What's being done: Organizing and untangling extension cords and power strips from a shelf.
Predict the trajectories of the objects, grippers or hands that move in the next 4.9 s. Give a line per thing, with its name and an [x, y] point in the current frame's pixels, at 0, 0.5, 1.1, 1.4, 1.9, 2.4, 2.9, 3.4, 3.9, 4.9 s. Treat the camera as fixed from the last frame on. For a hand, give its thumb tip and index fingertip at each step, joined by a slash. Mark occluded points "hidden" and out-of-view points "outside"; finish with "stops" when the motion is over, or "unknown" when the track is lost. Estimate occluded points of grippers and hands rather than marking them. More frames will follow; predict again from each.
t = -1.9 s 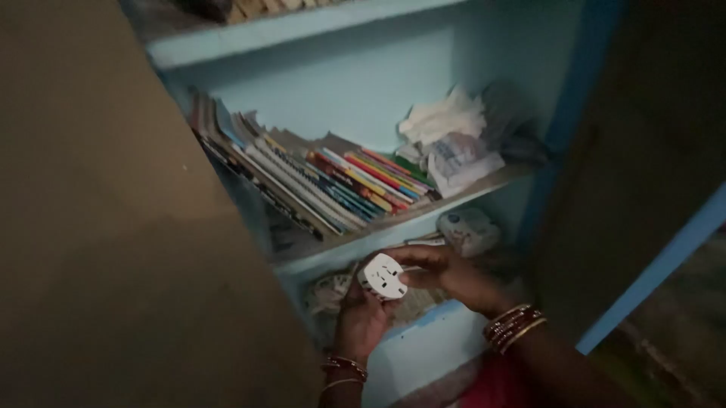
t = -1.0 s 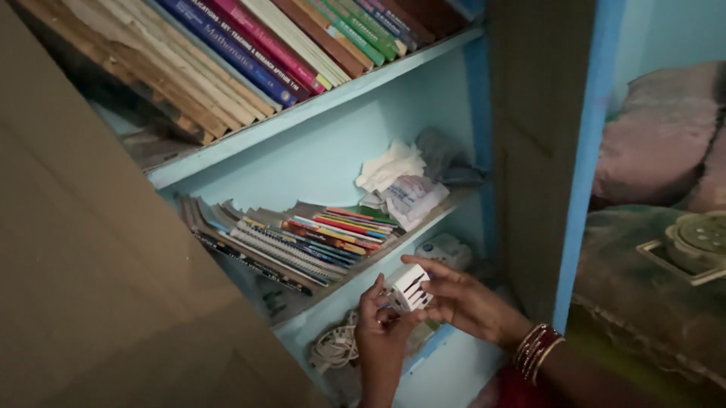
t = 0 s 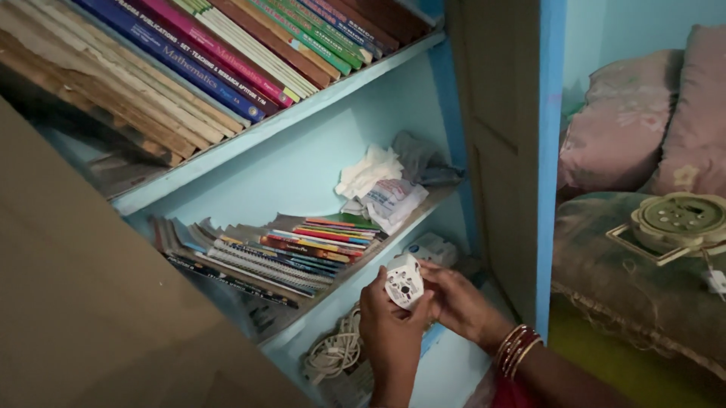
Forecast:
white travel plug adapter: [404, 281] [410, 285] [420, 286] [438, 285] [472, 264] [498, 277] [514, 270] [563, 245] [698, 228] [704, 260]
left hand: [429, 298]/[382, 269] [422, 307]/[386, 273] [427, 309]/[399, 267] [441, 310]/[419, 263] [459, 281]/[447, 260] [476, 288]/[482, 252] [490, 278]/[499, 253] [550, 261]/[554, 221] [678, 256]/[671, 199] [604, 265]/[596, 253]
right hand: [424, 272]/[403, 268] [431, 276]/[410, 262] [438, 294]/[424, 264] [455, 295]/[444, 266] [480, 296]/[483, 248] [509, 310]/[501, 242] [522, 297]/[515, 241] [576, 273]/[564, 217] outside/[689, 217] [712, 270]/outside

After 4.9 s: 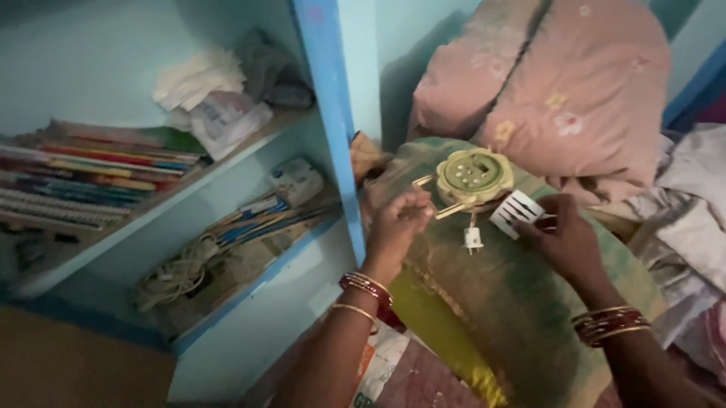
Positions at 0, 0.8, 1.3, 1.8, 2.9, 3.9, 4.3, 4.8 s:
white power strip with cord: [177, 275] [177, 275] [177, 275] [177, 275] [177, 275] [83, 243] [173, 265] [205, 270]
left hand: [429, 210]/[428, 197] [381, 241]/[379, 228] [296, 257]/[296, 243] [139, 288]/[143, 270] [133, 284]/[133, 280] [155, 268]/[137, 251] [194, 301]/[182, 283] [215, 309]/[211, 291]

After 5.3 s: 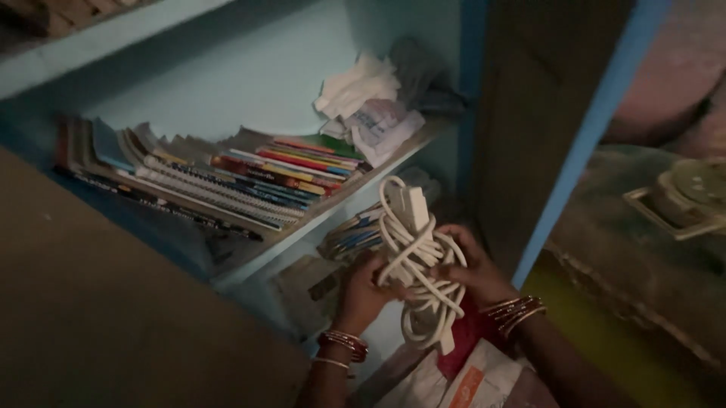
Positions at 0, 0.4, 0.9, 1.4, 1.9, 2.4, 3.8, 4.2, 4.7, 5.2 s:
white power strip with cord: [420, 258] [441, 249] [444, 265] [636, 232] outside hidden hidden hidden hidden outside
left hand: [405, 284]/[392, 268] [387, 261]/[375, 263] [394, 264]/[397, 274] [407, 209]/[410, 221] [539, 299]/[547, 307] outside unknown
right hand: [432, 271]/[434, 236] [446, 304]/[468, 252] [467, 324]/[478, 265] [634, 318]/[667, 255] outside unknown

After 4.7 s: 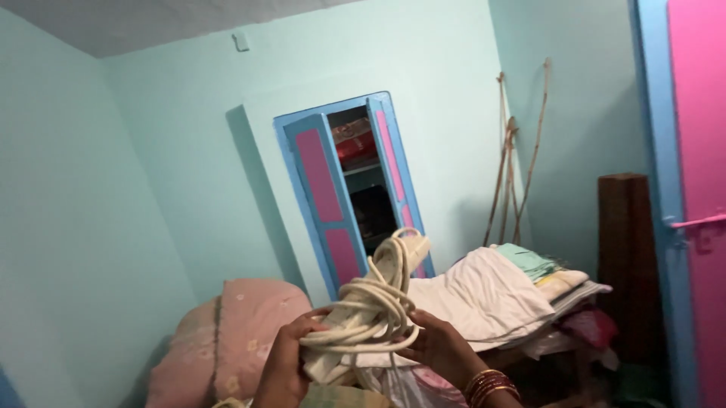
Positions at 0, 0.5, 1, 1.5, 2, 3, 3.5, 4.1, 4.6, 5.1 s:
white power strip with cord: [368, 308] [332, 299] [325, 355] [344, 377] [338, 323] [371, 290] [410, 300] [432, 335] [430, 314] [340, 340]
left hand: [319, 324]/[335, 311] [301, 346]/[291, 316] outside/[265, 379] outside outside [300, 377]/[310, 346] [390, 317]/[384, 289] [402, 300]/[392, 288] [369, 284]/[366, 273] [328, 300]/[316, 283]
right hand: [417, 314]/[395, 313] [423, 343]/[412, 346] [388, 397]/[391, 398] [357, 362]/[350, 351] [346, 291]/[337, 286] [395, 268]/[396, 245] [427, 305]/[404, 310] [499, 362]/[487, 387] [474, 374]/[464, 357] [488, 366]/[475, 369]

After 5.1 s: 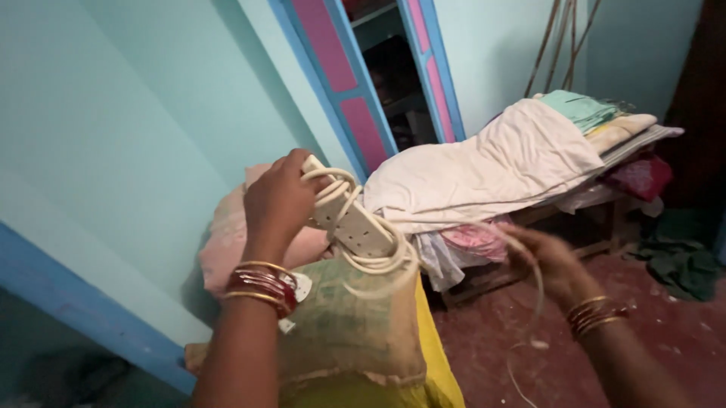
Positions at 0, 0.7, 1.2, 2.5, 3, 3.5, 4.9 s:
white power strip with cord: [349, 218] [367, 190] [375, 179] [425, 224] [418, 208] [422, 223] [457, 171]
left hand: [327, 176]/[311, 158] [325, 151]/[302, 139] [339, 161]/[313, 151] [398, 295]/[378, 270] [373, 271]/[353, 256] [433, 309]/[406, 271] [369, 266]/[403, 243]
right hand: [514, 230]/[498, 234] [466, 252]/[463, 225] [438, 231]/[437, 229] [457, 192]/[456, 159] [468, 191]/[456, 131] [419, 167]/[412, 141] [502, 97]/[508, 76]

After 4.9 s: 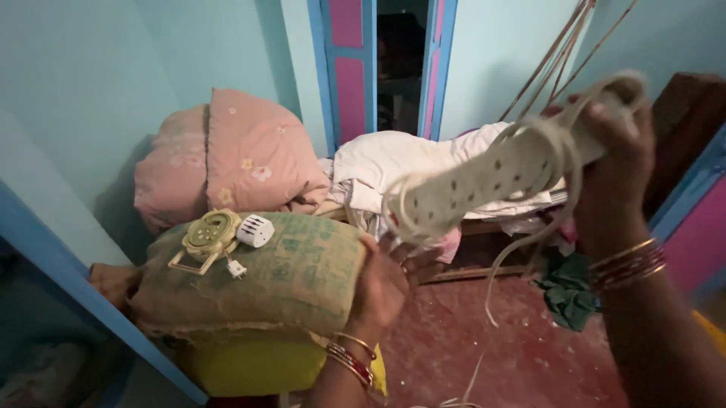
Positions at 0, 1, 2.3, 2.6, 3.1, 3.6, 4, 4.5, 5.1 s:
white power strip with cord: [505, 170] [366, 238] [436, 209] [405, 228] [372, 247] [343, 212] [406, 205] [446, 241] [460, 252]
left hand: [375, 237]/[411, 223] [303, 209]/[303, 202] [357, 273]/[356, 255] [364, 255]/[364, 245] [294, 248]/[296, 236] [302, 275]/[307, 263] [368, 263]/[358, 234] [412, 243]/[400, 151] [426, 250]/[423, 220]
right hand: [589, 112]/[596, 94] [461, 245]/[453, 246] [449, 197]/[433, 197] [426, 237]/[420, 231] [470, 210]/[462, 216] [399, 237]/[394, 204] [414, 203]/[407, 180] [438, 241]/[423, 205] [480, 235]/[474, 238]

